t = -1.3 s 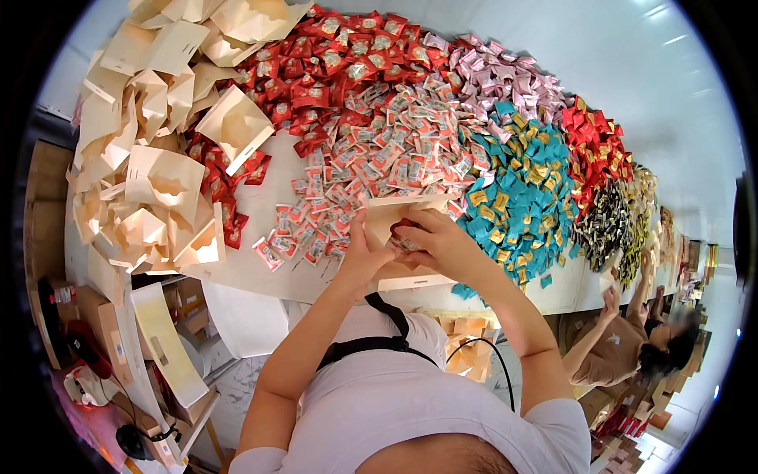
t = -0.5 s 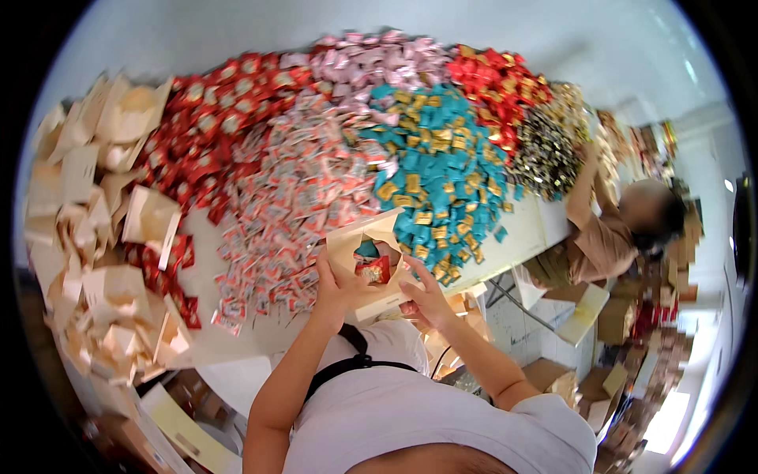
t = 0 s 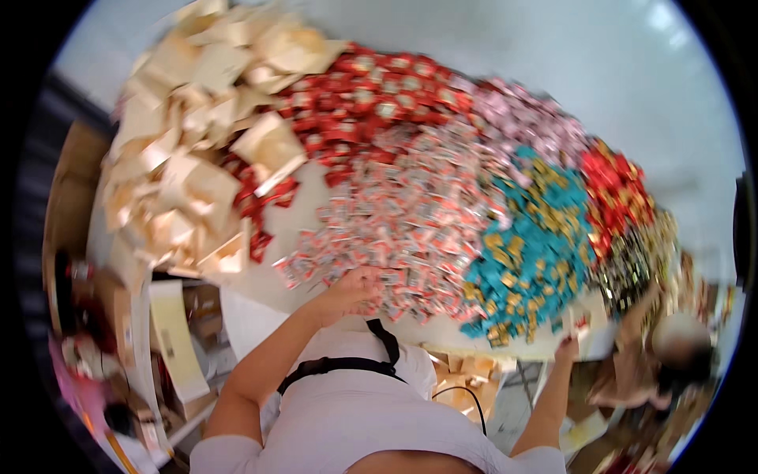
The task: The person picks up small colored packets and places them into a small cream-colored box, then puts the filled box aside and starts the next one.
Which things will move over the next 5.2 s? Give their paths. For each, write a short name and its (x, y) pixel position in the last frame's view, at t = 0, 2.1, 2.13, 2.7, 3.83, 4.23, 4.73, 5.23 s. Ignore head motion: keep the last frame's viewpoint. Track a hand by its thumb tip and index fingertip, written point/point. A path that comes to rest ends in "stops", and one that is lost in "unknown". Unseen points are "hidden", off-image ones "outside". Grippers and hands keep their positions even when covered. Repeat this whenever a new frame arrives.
cream paper box: (577, 322) (590, 314) stops
cream paper box: (269, 150) (230, 299) (229, 298) (263, 279) (348, 263) (378, 291) (377, 283) (382, 284)
bunch of colored candy packets: hidden (303, 256) (304, 258) (396, 197) (472, 179) (490, 184) (393, 285) (385, 282)
left hand: (375, 290)/(380, 274) (230, 309)/(218, 295) (231, 308)/(218, 294) (253, 284)/(241, 268) (333, 281)/(313, 255) (357, 270)/(327, 250) (368, 293)/(346, 270) (375, 291)/(352, 265)
right hand: (576, 333)/(575, 332) (305, 255)/(308, 241) (306, 257)/(309, 244) (383, 190)/(390, 182) (473, 185)/(475, 177) (485, 191)/(485, 176) (391, 295)/(392, 273) (379, 294)/(382, 267)

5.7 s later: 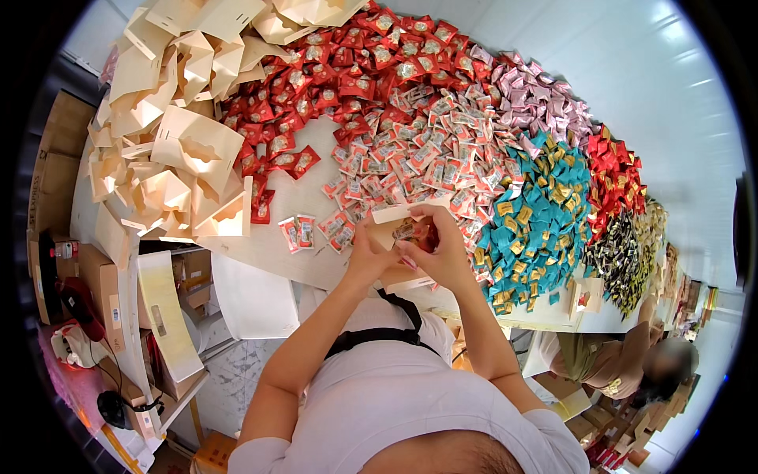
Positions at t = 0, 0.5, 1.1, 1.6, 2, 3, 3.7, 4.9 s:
cream paper box: (409, 243) (411, 243) (463, 267) (504, 290) (572, 255) hidden (587, 265) (587, 265)
cream paper box: (197, 146) (197, 146) (197, 146) (197, 146) (197, 146) (198, 146) (295, 236) (240, 235)
bunch of colored candy packets: (416, 235) (410, 239) (450, 265) (497, 287) (574, 261) hidden hidden hidden
left hand: (404, 248)/(375, 220) (398, 245)/(378, 211) (436, 267)/(437, 236) (491, 292)/(482, 253) (414, 278)/(415, 254) (225, 291)/(229, 278) (289, 225)/(295, 203) (234, 253)/(218, 225)
right hand: (405, 248)/(413, 216) (423, 252)/(415, 243) (449, 280)/(458, 262) (508, 330)/(498, 315) (561, 280)/(562, 282) (246, 143)/(249, 140) (382, 221)/(383, 225) (303, 216)/(307, 194)

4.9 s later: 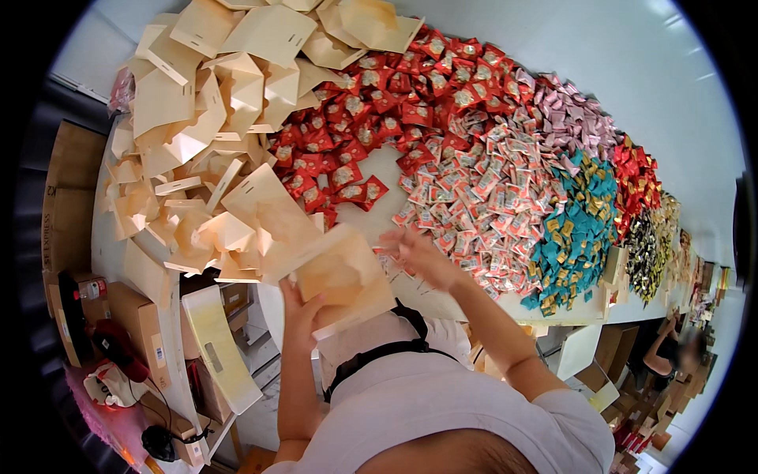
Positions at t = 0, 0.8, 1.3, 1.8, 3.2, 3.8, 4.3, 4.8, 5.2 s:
cream paper box: (338, 281) (296, 293) (340, 279) (389, 258) (526, 242) (531, 253) (545, 269) (548, 299) (629, 228)
bunch of colored candy packets: hidden (369, 262) (443, 223) (568, 122) (552, 237) (530, 249) (542, 267) (543, 299) (623, 242)
left hand: (324, 295)/(295, 265) (283, 312)/(257, 285) (316, 295)/(289, 264) (367, 276)/(336, 249) (510, 254)/(487, 225) (510, 258)/(490, 227) (520, 275)/(510, 240) (533, 310)/(524, 272) (475, 289)/(466, 263)
right hand: (391, 252)/(386, 229) (376, 265)/(377, 247) (441, 220)/(432, 201) (555, 123)/(569, 122) (550, 250)/(550, 225) (532, 262)/(542, 228) (545, 274)/(559, 260) (540, 323)/(537, 317) (612, 245)/(613, 246)

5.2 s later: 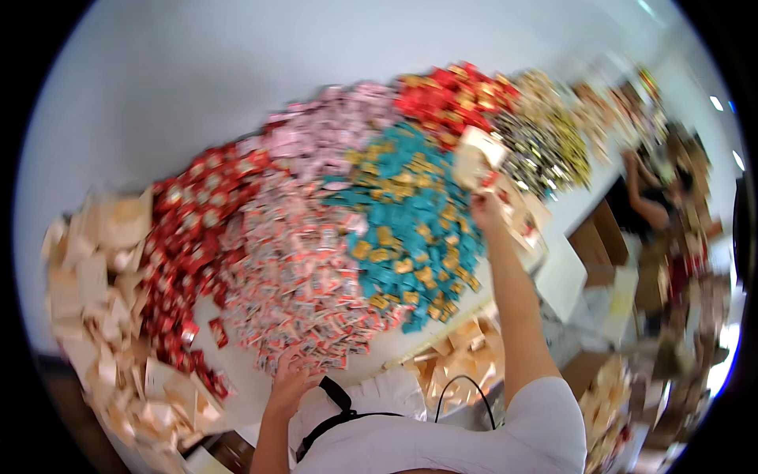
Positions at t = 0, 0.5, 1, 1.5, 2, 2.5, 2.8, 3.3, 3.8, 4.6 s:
cream paper box: (175, 393) (175, 393) (174, 386) (210, 392) (208, 386) (199, 417) (209, 417) (229, 387) (227, 413) (253, 365)
bunch of colored candy packets: hidden hidden hidden hidden hidden (185, 285) (190, 284) (299, 332) (238, 258) (329, 165)
left hand: (310, 371)/(299, 349) (260, 420)/(256, 407) (253, 460)/(252, 453) (216, 388)/(204, 384) (230, 392)/(218, 379) (202, 438)/(186, 425) (207, 441)/(196, 424) (224, 407)/(209, 386) (225, 433)/(210, 416) (245, 385)/(228, 370)
right hand: (477, 191)/(480, 190) (316, 199)/(313, 196) (204, 376)/(207, 364) (261, 393)/(251, 384) (252, 379)/(255, 366) (198, 304)/(185, 289) (197, 304)/(190, 286) (289, 330)/(293, 317) (239, 283)/(237, 264) (323, 177)/(329, 159)

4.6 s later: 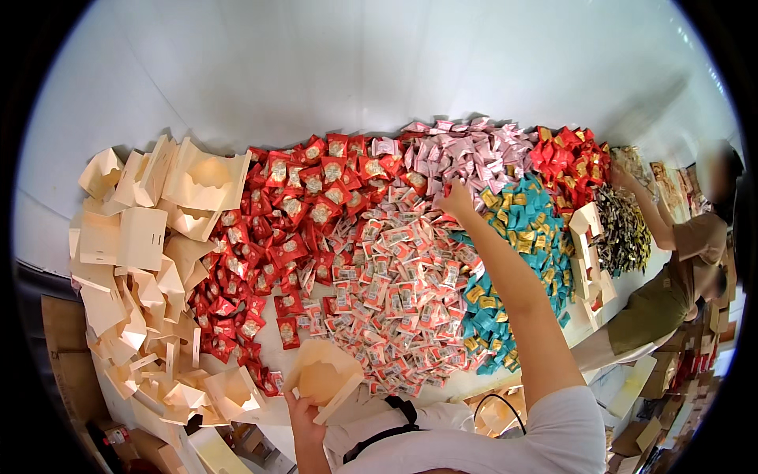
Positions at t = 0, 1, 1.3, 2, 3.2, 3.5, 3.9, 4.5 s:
cream paper box: (323, 378) (344, 378) (379, 367) (423, 391) (440, 388) (477, 373) (518, 356) (586, 308)
bunch of colored candy packets: (447, 190) (509, 292) (503, 294) (427, 404) (445, 390) (478, 373) (522, 360) (585, 313)
left hand: (311, 397)/(290, 375) (325, 395)/(303, 371) (362, 380)/(339, 354) (404, 380)/(382, 349) (421, 383)/(406, 352) (453, 380)/(439, 354) (462, 406)/(456, 368) (346, 407)/(333, 378)
right hand: (438, 201)/(447, 183) (497, 303)/(492, 281) (494, 304)/(490, 289) (433, 391)/(409, 378) (462, 383)/(473, 363) (479, 394)/(486, 371) (512, 380)/(509, 375) (571, 310)/(568, 305)

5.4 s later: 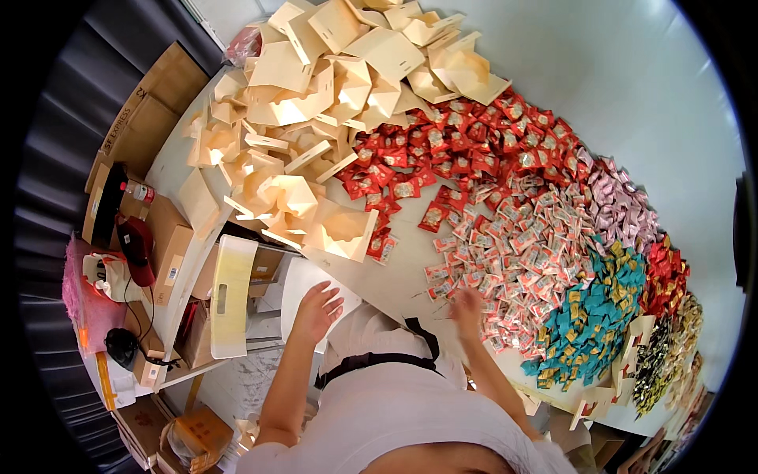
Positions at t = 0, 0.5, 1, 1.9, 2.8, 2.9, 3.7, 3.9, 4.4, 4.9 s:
cream paper box: (342, 230) (356, 234) (347, 280) (355, 251) (427, 262) (418, 263) (459, 277) (458, 287) (464, 294) (480, 302)
bunch of colored candy packets: hidden hidden (407, 236) (530, 178) (619, 242) (618, 229) (614, 282) (587, 276) (607, 296) (574, 240)
left hand: (328, 292)/(328, 283) (327, 285)/(328, 283) (338, 291)/(329, 275) (335, 258)/(337, 248) (400, 269)/(400, 263) (391, 269)/(392, 266) (432, 284)/(426, 268) (432, 291)/(428, 279) (438, 299)/(431, 281) (455, 307)/(446, 284)
right hand: (461, 300)/(464, 295) (380, 252)/(388, 244) (406, 269)/(397, 251) (524, 173)/(541, 184) (608, 233)/(616, 238) (607, 220)/(620, 224) (616, 264)/(621, 262) (584, 278)/(596, 266) (597, 294)/(601, 290) (570, 255)/(577, 241)

